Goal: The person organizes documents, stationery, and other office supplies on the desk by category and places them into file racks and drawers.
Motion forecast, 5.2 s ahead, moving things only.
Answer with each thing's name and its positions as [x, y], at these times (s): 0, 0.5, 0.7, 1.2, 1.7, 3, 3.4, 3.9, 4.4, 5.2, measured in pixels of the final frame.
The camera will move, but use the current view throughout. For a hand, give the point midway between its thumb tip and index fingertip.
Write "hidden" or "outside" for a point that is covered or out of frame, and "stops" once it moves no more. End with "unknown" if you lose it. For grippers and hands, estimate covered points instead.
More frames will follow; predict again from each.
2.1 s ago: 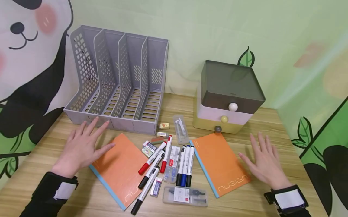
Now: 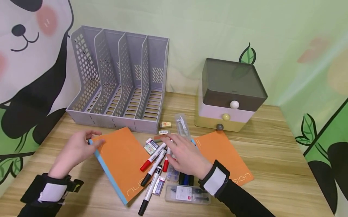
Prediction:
orange notebook with blue spine: [120, 164] [119, 154] [118, 145] [133, 133] [158, 129] [146, 105] [132, 75] [149, 71] [152, 75] [150, 80]
left hand: [108, 136] [106, 122] [106, 117] [117, 104] [140, 100] [145, 106] [132, 89] [147, 85] [150, 90] [147, 99]
right hand: [162, 143] [165, 142] [167, 142] [165, 134] [174, 125] [185, 118] [186, 121] [186, 123] [183, 125] [184, 126]

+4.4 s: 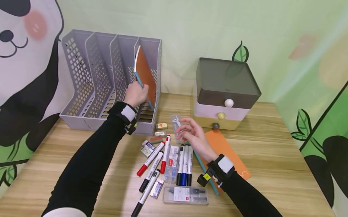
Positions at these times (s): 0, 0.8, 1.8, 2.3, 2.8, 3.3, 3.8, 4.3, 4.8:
orange notebook with blue spine: [225, 154] [225, 154] [225, 154] [225, 154] [213, 161] [216, 163] [219, 162] [221, 150] [210, 136]
left hand: [145, 92] [141, 101] [187, 146] [200, 169] [198, 169] [197, 168] [197, 167] [198, 144] [193, 127]
right hand: [178, 126] [180, 127] [213, 133] [223, 138] [222, 140] [221, 147] [222, 150] [229, 141] [221, 131]

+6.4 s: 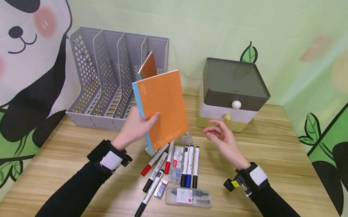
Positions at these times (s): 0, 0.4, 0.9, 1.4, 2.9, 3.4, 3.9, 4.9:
orange notebook with blue spine: [162, 110] [139, 90] [138, 78] [150, 75] [150, 83] stops
left hand: [158, 111] [139, 96] [136, 92] [148, 87] [149, 99] [164, 106] [184, 116] [204, 99]
right hand: [204, 126] [200, 129] [199, 131] [198, 134] [196, 137] [205, 131] [212, 126] [229, 103]

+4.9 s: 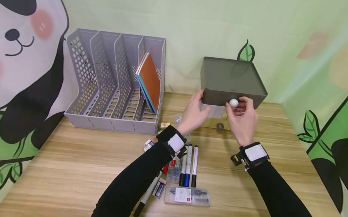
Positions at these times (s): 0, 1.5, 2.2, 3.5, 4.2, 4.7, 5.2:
dark grey drawer with white knob: [233, 99] [234, 102] [236, 108] [239, 113] stops
clear plastic case with white compass: [179, 119] [179, 119] [179, 119] [179, 119] [183, 129] stops
left hand: [202, 98] [202, 105] [201, 113] [195, 126] [180, 135] [184, 134] [183, 131]
right hand: [227, 102] [221, 102] [224, 110] [223, 124] [195, 140] [196, 141] [198, 141]

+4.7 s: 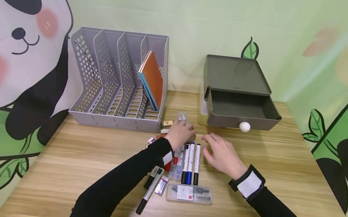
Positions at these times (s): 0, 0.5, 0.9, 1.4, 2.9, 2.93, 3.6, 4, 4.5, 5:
clear plastic case with white compass: [185, 126] [184, 126] [186, 125] [182, 122] [197, 135] [198, 134] [224, 117] [232, 108] [232, 111] [225, 104]
left hand: [187, 133] [185, 129] [183, 121] [181, 120] [184, 123] [184, 122] [202, 114] [211, 118] [207, 117] [207, 117]
right hand: [199, 140] [200, 140] [201, 139] [200, 138] [196, 136] [197, 136] [221, 119] [229, 106] [230, 104] [223, 98]

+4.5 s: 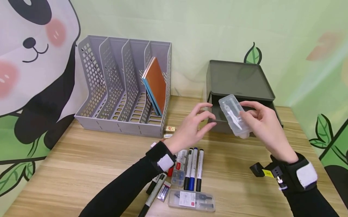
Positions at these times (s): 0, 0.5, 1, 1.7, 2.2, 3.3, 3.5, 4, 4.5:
clear plastic case with white compass: [234, 115] [228, 108] [218, 108] stops
left hand: [210, 122] [209, 122] [209, 122] [198, 126] [186, 143] [182, 161] [183, 160] [182, 161] [182, 158]
right hand: [233, 108] [225, 102] [217, 106] [216, 120] [204, 147] [200, 158] [200, 158] [200, 158] [200, 154]

